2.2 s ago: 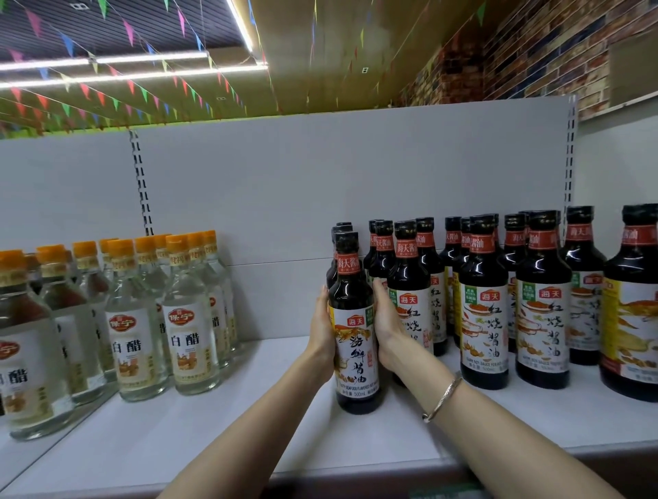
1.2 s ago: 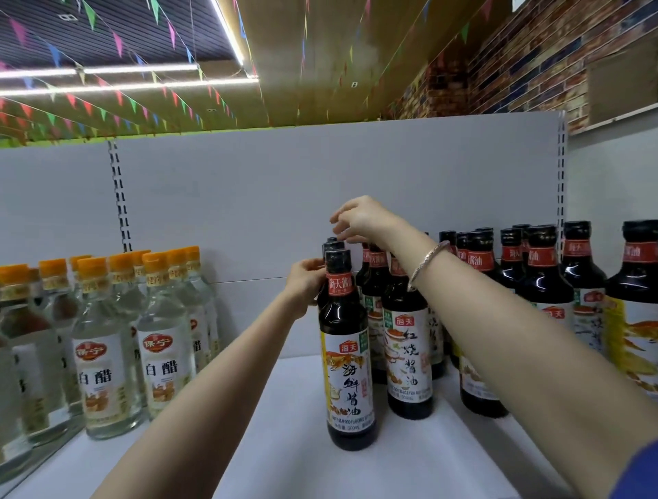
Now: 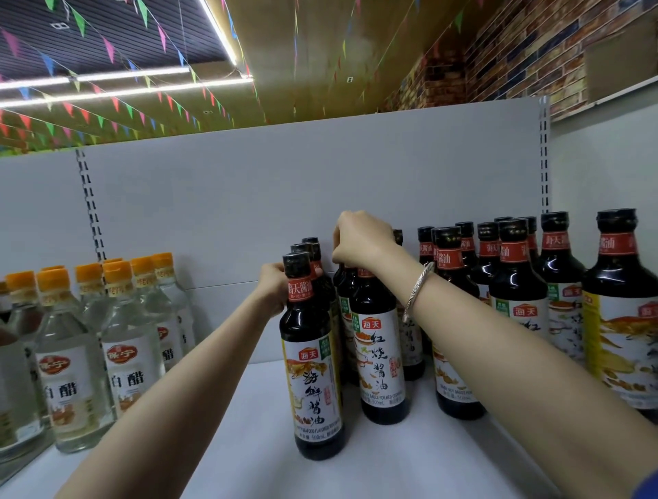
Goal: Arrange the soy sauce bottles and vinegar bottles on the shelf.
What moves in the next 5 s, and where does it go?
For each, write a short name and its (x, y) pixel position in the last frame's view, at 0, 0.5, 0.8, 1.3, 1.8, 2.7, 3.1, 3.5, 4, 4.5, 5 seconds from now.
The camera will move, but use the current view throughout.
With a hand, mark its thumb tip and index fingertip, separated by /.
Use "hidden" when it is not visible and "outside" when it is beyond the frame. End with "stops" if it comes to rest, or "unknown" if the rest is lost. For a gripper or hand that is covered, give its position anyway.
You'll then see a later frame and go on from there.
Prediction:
seafood soy sauce bottle: (311, 366) (311, 366) (311, 366) (311, 366) (311, 366) (280, 370) (280, 372) (281, 372) (300, 370) (321, 363) (327, 362)
braised soy sauce bottle: (324, 290) (327, 295) (324, 296) (334, 321) (335, 335) (324, 341) (324, 343) (323, 344) (335, 281) stops
left hand: (320, 271)/(315, 270) (297, 291)/(303, 283) (307, 295)/(313, 289) (318, 290)/(321, 293) (299, 283)/(306, 290) (292, 355)/(285, 303) (290, 355)/(285, 304) (291, 358)/(284, 306) (315, 354)/(304, 307) (336, 346)/(319, 298) (347, 344)/(328, 296)
right hand: (346, 254)/(338, 248) (309, 251)/(301, 237) (299, 251)/(294, 239) (309, 248)/(308, 235) (292, 233)/(299, 241) (315, 267)/(313, 252) (308, 272)/(311, 244) (317, 265)/(315, 247) (339, 245)/(327, 217) (364, 256)/(351, 244) (365, 279)/(379, 235)

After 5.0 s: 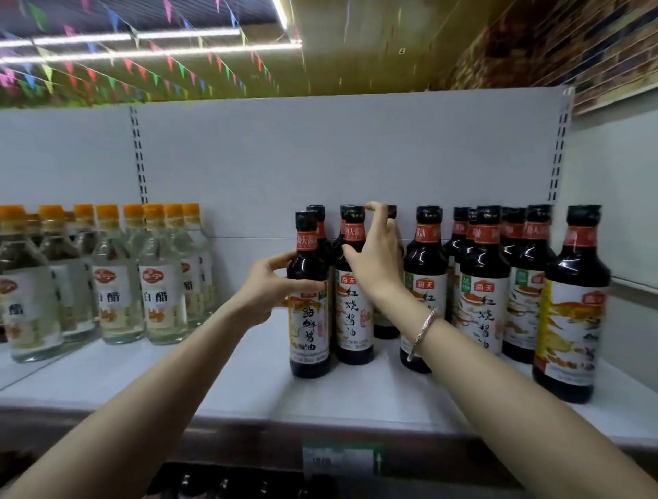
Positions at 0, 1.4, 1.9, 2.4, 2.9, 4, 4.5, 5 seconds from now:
braised soy sauce bottle: (354, 294) (361, 298) (365, 295) (363, 294) (364, 292) (363, 263) (361, 275) (361, 278)
left hand: (322, 290)/(316, 251) (375, 249)/(346, 190) (366, 245)/(352, 192) (364, 244)/(351, 193) (365, 244)/(352, 193) (361, 315)/(359, 253) (356, 349)/(358, 286) (344, 326)/(352, 313)
right hand: (349, 241)/(366, 205) (380, 187)/(369, 182) (359, 208)/(344, 200) (358, 209)/(343, 208) (363, 208)/(346, 208) (356, 223)/(340, 206) (355, 223)/(340, 204) (360, 212)/(356, 191)

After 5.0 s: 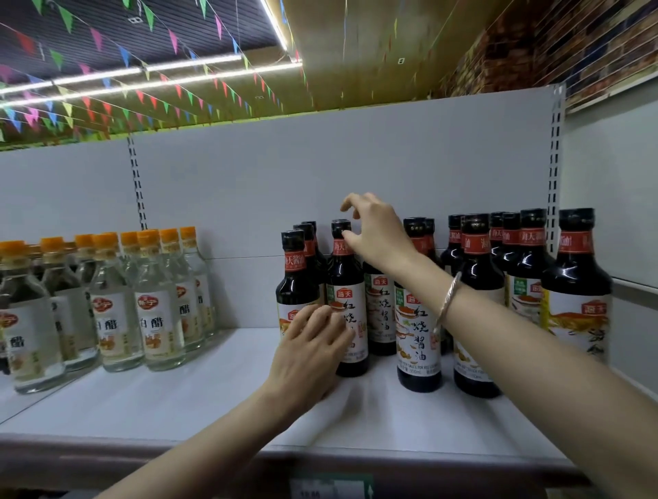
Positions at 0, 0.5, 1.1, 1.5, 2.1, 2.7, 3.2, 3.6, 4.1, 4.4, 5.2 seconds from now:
seafood soy sauce bottle: (296, 309) (299, 325) stops
braised soy sauce bottle: (417, 321) (417, 321) (417, 321) (417, 321) (415, 309) (403, 303) (400, 299) (399, 297) (399, 299) (402, 301) (401, 304)
braised soy sauce bottle: (380, 296) (380, 296) (380, 296) (380, 296) (380, 296) (380, 296) (374, 261) stops
left hand: (334, 346)/(342, 333) (319, 343)/(279, 286) (325, 339)/(276, 273) (377, 331)/(363, 281) (433, 321)/(391, 258) (417, 317)/(380, 256) (414, 315)/(380, 255) (413, 317)/(379, 258) (416, 317)/(380, 258) (418, 319)/(383, 256) (412, 336)/(374, 274)
right hand: (344, 228)/(340, 208) (297, 313)/(306, 276) (305, 303)/(315, 268) (390, 243)/(378, 222) (399, 228)/(396, 215) (385, 199)/(388, 198) (363, 231)/(377, 221) (374, 229)/(377, 222) (366, 208)/(376, 197) (371, 237)/(380, 193) (383, 292)/(406, 210)

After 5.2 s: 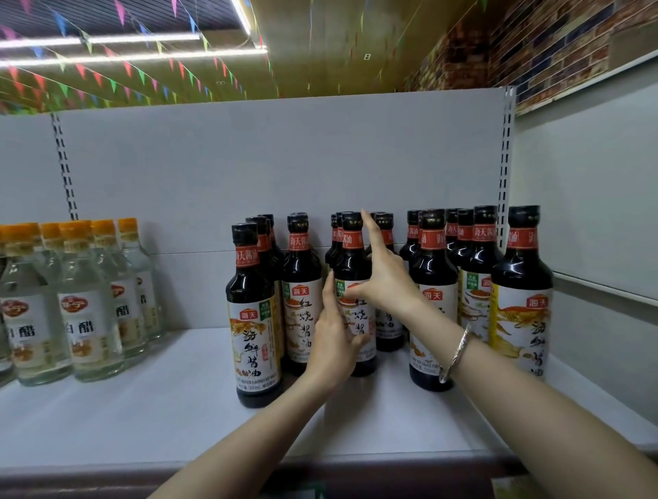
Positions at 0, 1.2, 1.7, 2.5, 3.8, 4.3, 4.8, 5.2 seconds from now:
braised soy sauce bottle: (434, 298) (434, 298) (434, 298) (434, 298) (422, 297) (405, 295) stops
seafood soy sauce bottle: (389, 323) (389, 323) (389, 286) (390, 288) (438, 260) stops
left hand: (370, 333)/(332, 270) (385, 300)/(376, 259) (356, 283)/(362, 250) (357, 289)/(363, 250) (426, 328)/(406, 295) (388, 324)/(388, 290) (384, 331)/(379, 290) (401, 320)/(391, 271)
right hand: (341, 288)/(364, 203) (384, 198)/(376, 196) (385, 227)/(378, 224) (380, 226)/(378, 211) (394, 307)/(425, 249) (387, 306)/(409, 248) (377, 301)/(404, 252) (428, 276)/(439, 235)

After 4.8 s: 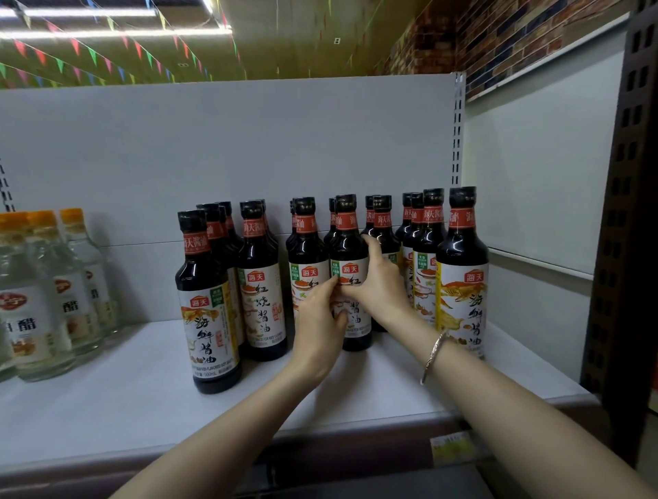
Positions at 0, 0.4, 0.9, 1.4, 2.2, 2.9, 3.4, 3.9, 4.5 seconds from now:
seafood soy sauce bottle: (462, 288) (462, 288) (462, 288) (462, 288) (462, 288) (462, 288) (462, 288) (486, 286) (455, 277)
seafood soy sauce bottle: (386, 247) (386, 247) (381, 252) (383, 254) (387, 268) (384, 264) (385, 262) (392, 263) (392, 263)
left hand: (340, 312)/(335, 273) (354, 301)/(343, 255) (359, 323)/(362, 252) (358, 327)/(361, 251) (409, 317)/(397, 293) (408, 312)/(412, 286) (426, 301)/(401, 265) (489, 316)/(457, 276) (432, 315)/(422, 276)
right hand: (333, 284)/(359, 235) (381, 258)/(391, 218) (387, 279)/(385, 220) (385, 279)/(386, 218) (371, 202)/(382, 196) (372, 201)/(380, 199) (388, 184)/(374, 177) (420, 205)/(409, 204) (402, 293)/(439, 235)

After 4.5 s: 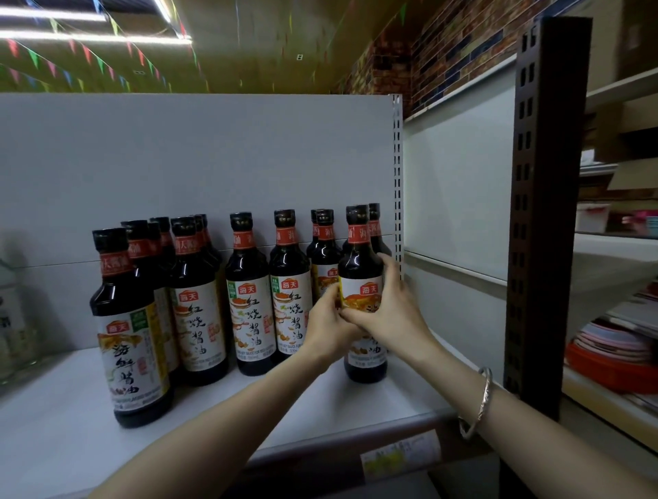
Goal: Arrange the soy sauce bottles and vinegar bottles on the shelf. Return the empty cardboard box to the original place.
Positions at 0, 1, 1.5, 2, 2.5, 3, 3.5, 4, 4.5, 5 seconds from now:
seafood soy sauce bottle: (362, 294) (330, 293) (328, 291) (338, 283) (338, 283) (338, 283) (338, 283) hidden hidden hidden
braised soy sauce bottle: (381, 251) (381, 251) (381, 251) (368, 286) (376, 284) (379, 286) (383, 284) hidden hidden hidden
left hand: (369, 327)/(361, 289) (337, 327)/(310, 259) (328, 320)/(308, 262) (334, 331)/(328, 265) (343, 347)/(331, 265) (340, 341)/(333, 264) (310, 312)/(303, 292) outside unknown
right hand: (338, 308)/(374, 248) (326, 318)/(357, 294) (328, 313)/(353, 292) (361, 295)/(394, 272) (360, 311)/(386, 283) (359, 310)/(392, 268) (309, 296)/(305, 298) outside outside outside

